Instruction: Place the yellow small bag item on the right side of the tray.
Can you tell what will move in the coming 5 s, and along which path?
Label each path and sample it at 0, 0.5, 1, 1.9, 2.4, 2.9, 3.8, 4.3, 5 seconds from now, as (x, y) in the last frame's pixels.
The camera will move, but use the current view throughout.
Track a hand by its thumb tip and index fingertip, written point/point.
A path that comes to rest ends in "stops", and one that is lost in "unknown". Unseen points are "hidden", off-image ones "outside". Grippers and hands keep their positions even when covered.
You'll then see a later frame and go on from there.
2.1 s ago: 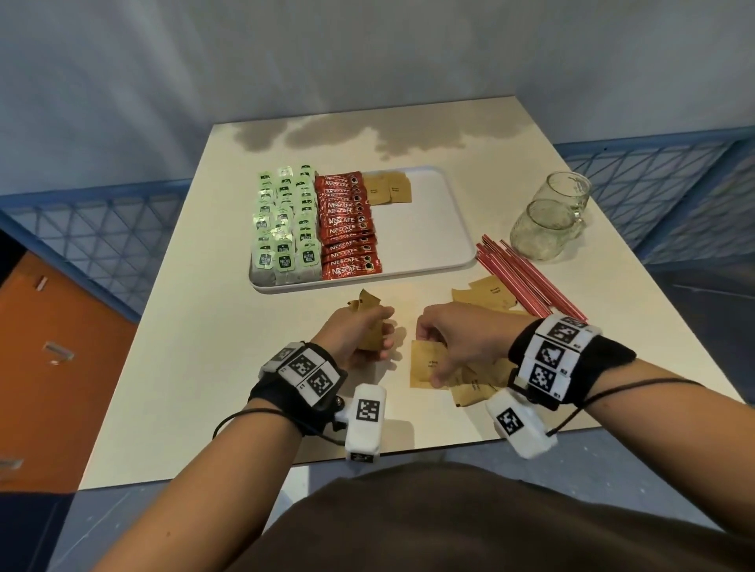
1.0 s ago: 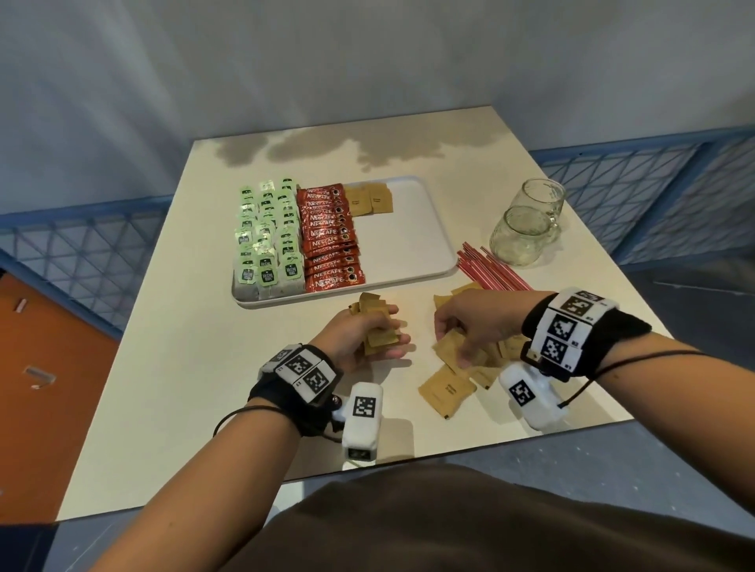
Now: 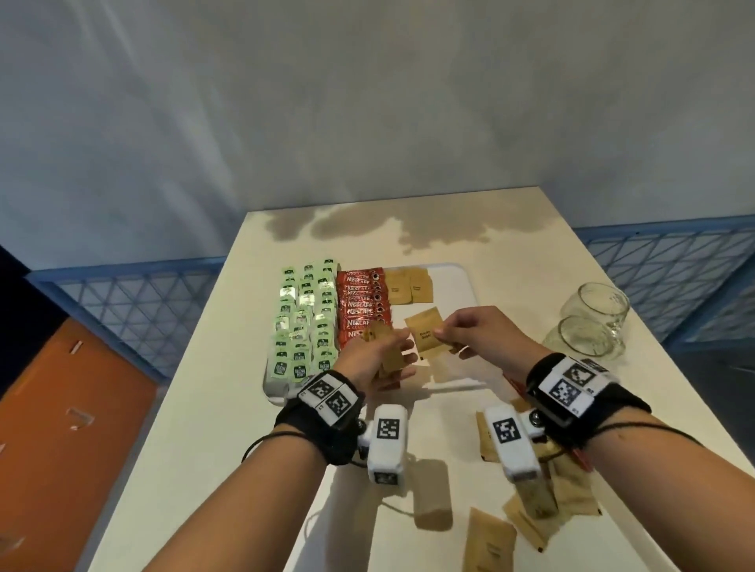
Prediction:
bunch of yellow-brown sugar packets: (385, 347) (335, 313) (343, 315) (356, 330) (351, 341) (348, 320) (340, 330) (350, 337) (333, 331)
yellow-brown sugar packet: (426, 329) (409, 300) (399, 299) (399, 299) (399, 299) (399, 299) (399, 299) hidden hidden
yellow-brown sugar packet: hidden hidden hidden (383, 318) (437, 306) (424, 295) stops
yellow-brown sugar packet: hidden hidden hidden hidden hidden hidden (386, 332) (379, 327) (408, 316)
left hand: (409, 333)/(406, 338) (347, 310)/(354, 300) (354, 307)/(355, 303) (383, 329)/(383, 327) (355, 319)/(363, 318) (355, 319)/(358, 310) (356, 330)/(356, 327) (374, 338)/(373, 332) (333, 326)/(341, 312)
right hand: (436, 329)/(440, 338) (413, 299)/(417, 309) (404, 291)/(418, 298) (385, 323)/(383, 318) (440, 306)/(443, 312) (427, 291)/(439, 301) (396, 344)/(411, 340) (383, 322)/(389, 317) (413, 321)/(417, 334)

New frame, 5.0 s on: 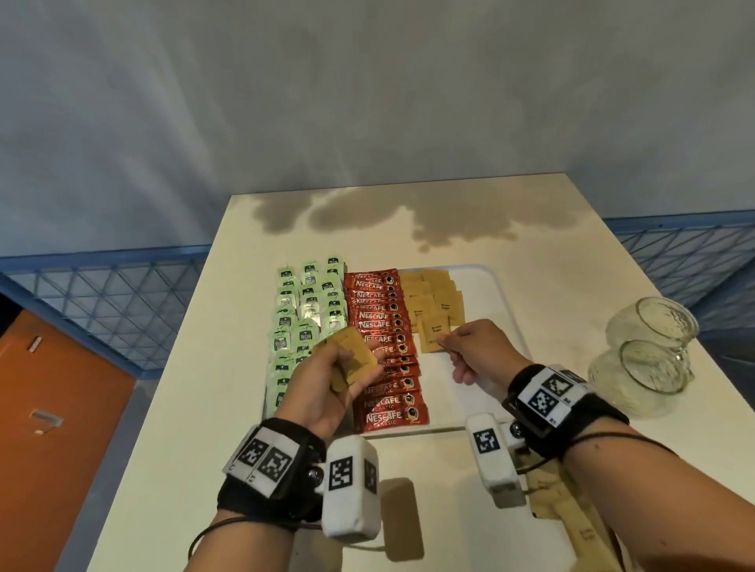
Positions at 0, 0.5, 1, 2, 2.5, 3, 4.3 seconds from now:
bunch of yellow-brown sugar packets: (348, 356) (353, 349) (364, 371) (379, 358) (357, 354) (389, 338) hidden
yellow-brown sugar packet: hidden hidden (397, 352) (456, 321) (454, 317) hidden (453, 315)
left hand: (349, 352)/(356, 331) (362, 337)/(363, 333) (379, 333)/(392, 346) (389, 338)/(398, 340) (338, 326)/(362, 329) (373, 331)/(384, 326) (373, 344)/(377, 345)
right hand: (439, 339)/(443, 354) (430, 328)/(448, 351) (407, 351)/(405, 356) (468, 320)/(470, 321) (463, 308)/(466, 298) (419, 326)/(421, 326) (449, 347)/(457, 357)

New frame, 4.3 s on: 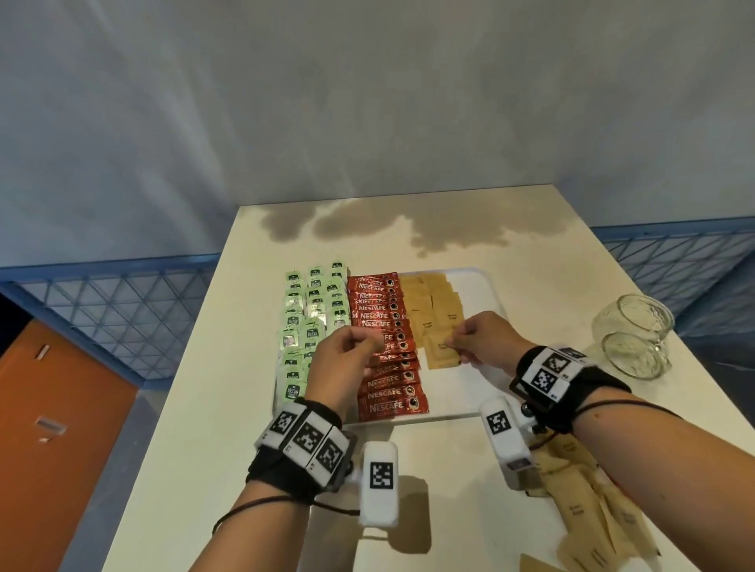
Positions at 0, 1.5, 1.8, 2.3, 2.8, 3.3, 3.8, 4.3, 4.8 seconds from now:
yellow-brown sugar packet: hidden outside (518, 554) (497, 514) (500, 491) hidden hidden hidden hidden
yellow-brown sugar packet: hidden (639, 535) (636, 529) (604, 523) (531, 506) (511, 468) hidden hidden hidden
yellow-brown sugar packet: hidden (546, 476) (546, 476) (546, 476) (547, 478) (548, 481) (549, 483) (536, 448) hidden
small bunch of yellow-brown sugar packets: hidden hidden hidden hidden hidden (506, 477) (468, 474) (470, 461) (480, 489)
left hand: (377, 336)/(380, 337) outside/(549, 543) (540, 561)/(521, 516) (483, 479)/(489, 481) (507, 453)/(500, 435) (527, 466)/(537, 467) (496, 475)/(498, 476) (525, 485)/(500, 458) (504, 478)/(509, 483)
right hand: (447, 343)/(454, 352) (626, 508)/(612, 470) (641, 556)/(604, 484) (594, 508)/(598, 494) (523, 477)/(525, 473) (512, 445)/(510, 438) (543, 497)/(520, 452) (539, 443)/(535, 435) outside/(541, 530)

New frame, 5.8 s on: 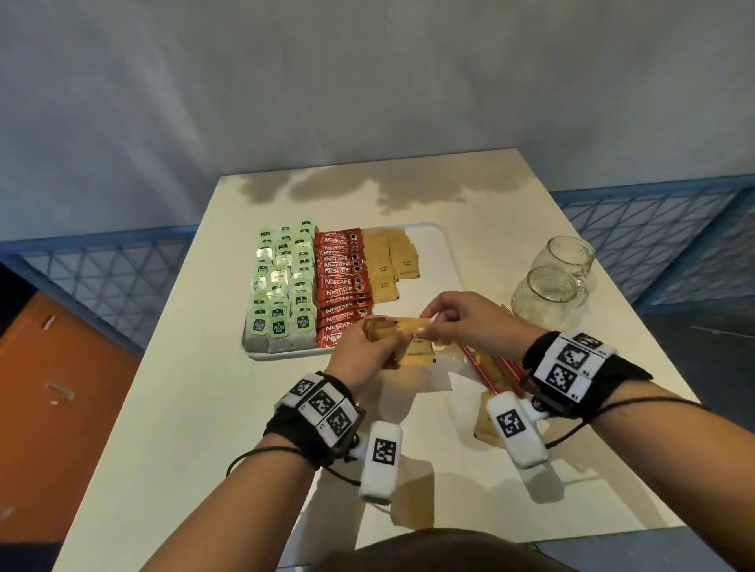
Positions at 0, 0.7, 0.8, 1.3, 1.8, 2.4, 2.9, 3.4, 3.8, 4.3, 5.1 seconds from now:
yellow-brown sugar packet: (413, 327) (411, 275) (411, 275) (403, 272) hidden hidden (403, 271) (403, 271) hidden hidden hidden
small bunch of yellow-brown sugar packets: (381, 331) (338, 294) (333, 288) (335, 274) (323, 285) (351, 303) (320, 307) (303, 302) (326, 298) (331, 311) hidden
yellow-brown sugar packet: hidden hidden hidden hidden (370, 270) (375, 296) (397, 301) (385, 300) (378, 291) stops
yellow-brown sugar packet: hidden hidden hidden hidden hidden hidden hidden hidden hidden (394, 273) (414, 292)
left hand: (409, 331)/(402, 327) (340, 292)/(350, 278) (340, 287)/(346, 273) (343, 271)/(340, 269) (346, 281)/(343, 273) (379, 304)/(375, 302) (320, 289)/(336, 282) (309, 289)/(308, 292) (338, 288)/(333, 289) (327, 290)/(342, 292) (317, 294)/(324, 286)
right hand: (416, 330)/(423, 323) (415, 277)/(425, 280) (413, 277)/(424, 280) (398, 258)/(408, 272) (379, 282)/(391, 287) (375, 288)/(378, 283) (407, 293)/(412, 299) (389, 296)/(403, 299) (362, 288)/(379, 299) (402, 268)/(403, 275) (417, 283)/(426, 289)

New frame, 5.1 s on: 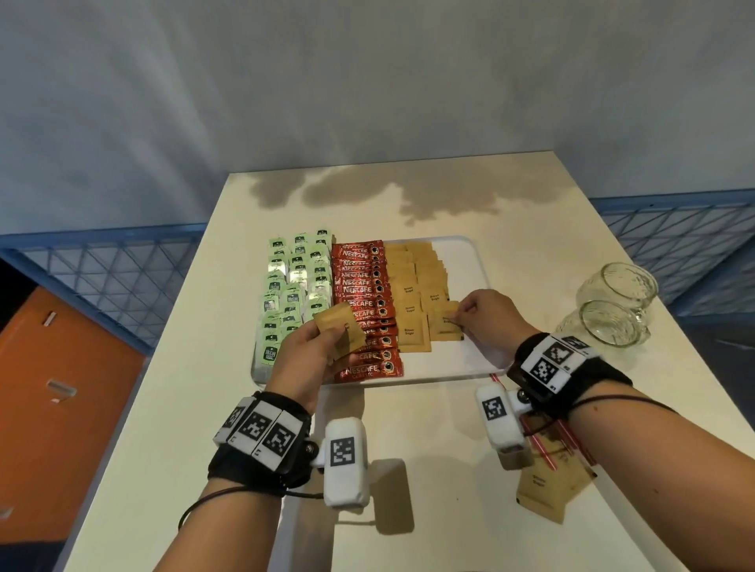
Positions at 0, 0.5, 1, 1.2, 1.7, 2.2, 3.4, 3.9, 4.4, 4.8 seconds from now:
yellow-brown sugar packet: (340, 329) (341, 331) (350, 331) (363, 325) (417, 329) (416, 341) stops
a few yellow-brown sugar packets: hidden hidden hidden hidden hidden hidden (544, 489) (444, 463) (432, 459) (432, 445)
red stirrer straw: (541, 449) (541, 449) (541, 449) (541, 449) (541, 449) (541, 449) (541, 449) (477, 430) stops
left hand: (338, 327)/(345, 317) (338, 330)/(343, 320) (344, 329)/(347, 322) (365, 327)/(361, 314) (398, 318)/(396, 304) (412, 333)/(408, 303) (571, 497)/(516, 440) (463, 474)/(437, 429) (428, 475)/(426, 440) (429, 445)/(421, 432)
right hand: (449, 312)/(458, 319) (415, 349)/(438, 312) (415, 325)/(441, 301) (408, 304)/(418, 301) (428, 333)/(437, 340) (438, 318)/(460, 311) (562, 436)/(540, 405) (530, 472)/(536, 447) (522, 517)/(526, 470) (511, 501)/(507, 474)

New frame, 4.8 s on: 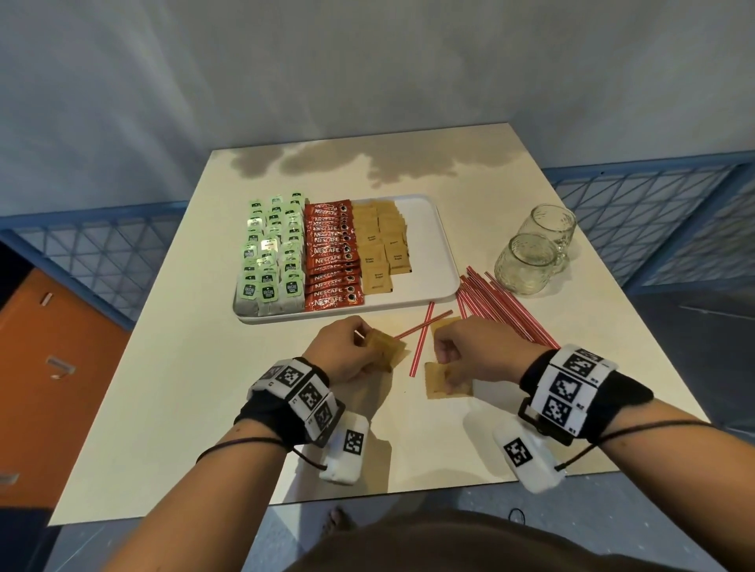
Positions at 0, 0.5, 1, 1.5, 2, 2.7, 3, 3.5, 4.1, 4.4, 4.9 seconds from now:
a few yellow-brown sugar packets: (383, 349) (402, 348) (410, 363) (392, 330) (386, 312) (338, 277) (331, 272) (337, 257) (338, 248) (339, 243) (320, 260)
yellow-brown sugar packet: (446, 380) (416, 340) (410, 351) hidden hidden hidden hidden hidden hidden hidden hidden
yellow-brown sugar packet: (442, 331) (442, 331) (446, 334) (448, 336) (425, 311) (403, 262) (401, 268) (398, 266) (394, 264) (394, 264) hidden
yellow-brown sugar packet: hidden hidden hidden hidden hidden hidden hidden (356, 249) (380, 258) (366, 242) (391, 280)
left hand: (381, 349)/(375, 340) (406, 362)/(410, 343) (417, 383)/(432, 385) (407, 338)/(410, 340) (419, 325)/(408, 314) (345, 258)/(357, 263) (324, 265)/(348, 262) (348, 253)/(349, 244) (352, 249)/(349, 235) (365, 246)/(364, 246) (318, 249)/(329, 244)
right hand: (446, 386)/(444, 366) (415, 346)/(421, 335) (421, 360)/(418, 353) (447, 360)/(448, 317) (428, 329)/(425, 314) (415, 270)/(422, 277) (408, 269)/(422, 280) (366, 254)/(378, 259) (384, 248)/(389, 247) (370, 234)/(375, 224) (390, 283)/(401, 291)

